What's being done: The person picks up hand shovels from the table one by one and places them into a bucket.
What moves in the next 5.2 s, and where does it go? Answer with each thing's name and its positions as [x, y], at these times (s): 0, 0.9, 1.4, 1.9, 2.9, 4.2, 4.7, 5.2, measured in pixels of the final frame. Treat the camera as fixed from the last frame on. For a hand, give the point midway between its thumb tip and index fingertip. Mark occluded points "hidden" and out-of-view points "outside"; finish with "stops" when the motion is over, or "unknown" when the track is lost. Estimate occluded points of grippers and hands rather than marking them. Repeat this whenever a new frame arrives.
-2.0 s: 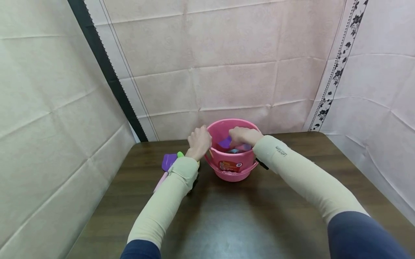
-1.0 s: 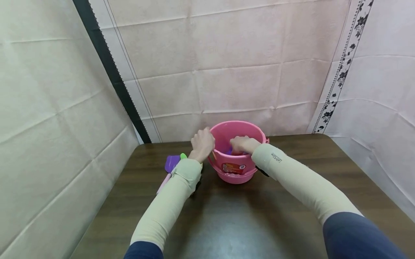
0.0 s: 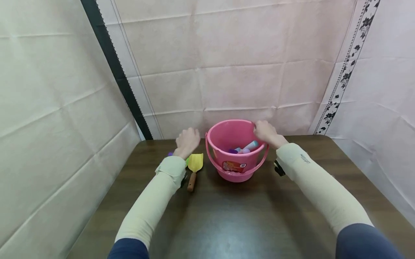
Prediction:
purple shovel with pink handle: [171, 155] [176, 167] [177, 168] [174, 169] [174, 157] [189, 138] [194, 133] [203, 129]
left hand: [195, 134] [167, 170] [171, 173] [167, 174] [165, 162] [170, 143] [172, 138] [176, 133]

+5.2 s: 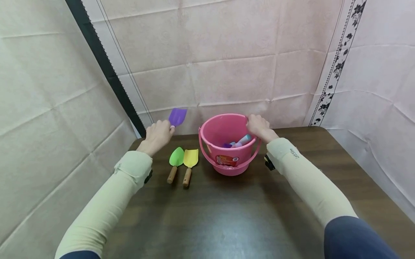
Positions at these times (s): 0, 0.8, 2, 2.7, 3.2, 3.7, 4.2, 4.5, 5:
purple shovel with pink handle: [173, 127] [186, 123] [217, 130] [221, 134] [222, 136] [223, 139] [224, 142] stops
left hand: [167, 131] [181, 128] [213, 132] [219, 135] [219, 136] [220, 138] [223, 141] [221, 132] [186, 129]

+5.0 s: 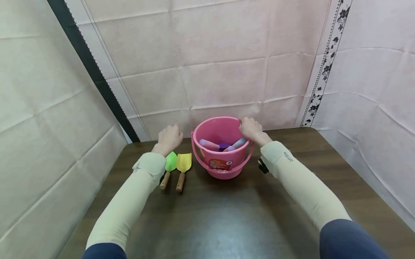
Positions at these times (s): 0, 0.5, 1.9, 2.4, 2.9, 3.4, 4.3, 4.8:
green trowel with wooden handle: [169, 171] [169, 171] [162, 162] [158, 153] [158, 148] [157, 149] [162, 139] [165, 133]
left hand: [178, 133] [165, 163] [165, 169] [162, 161] [161, 155] [161, 155] [167, 145] [171, 140]

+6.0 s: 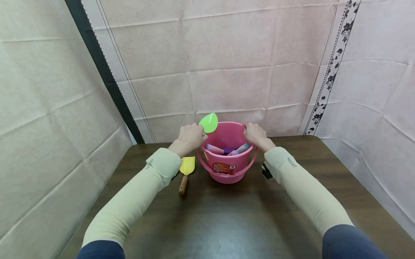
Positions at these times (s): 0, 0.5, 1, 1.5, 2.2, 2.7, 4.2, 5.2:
green trowel with wooden handle: [202, 131] [213, 134] [219, 139] [222, 142] [224, 143] [225, 145] stops
left hand: [201, 138] [210, 140] [218, 144] [221, 144] [222, 146] [222, 148] [181, 149] [185, 178]

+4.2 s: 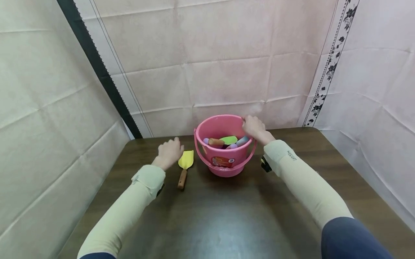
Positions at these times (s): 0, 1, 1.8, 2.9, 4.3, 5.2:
yellow shovel with wooden handle: [185, 169] [182, 169] [177, 153] [170, 138] [191, 130] [210, 132]
left hand: [179, 144] [184, 173] [180, 157] [178, 139] [196, 131] [211, 134]

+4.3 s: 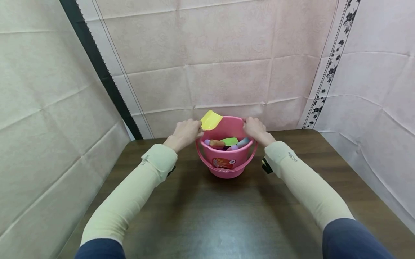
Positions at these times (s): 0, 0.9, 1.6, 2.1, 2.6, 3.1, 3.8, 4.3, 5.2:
yellow shovel with wooden handle: [202, 129] [215, 132] [220, 135] [220, 134] [219, 137] [219, 138] [219, 138] [222, 142] [222, 143]
left hand: [197, 132] [212, 135] [216, 137] [217, 136] [215, 138] [215, 137] [215, 137] [218, 139] [209, 130]

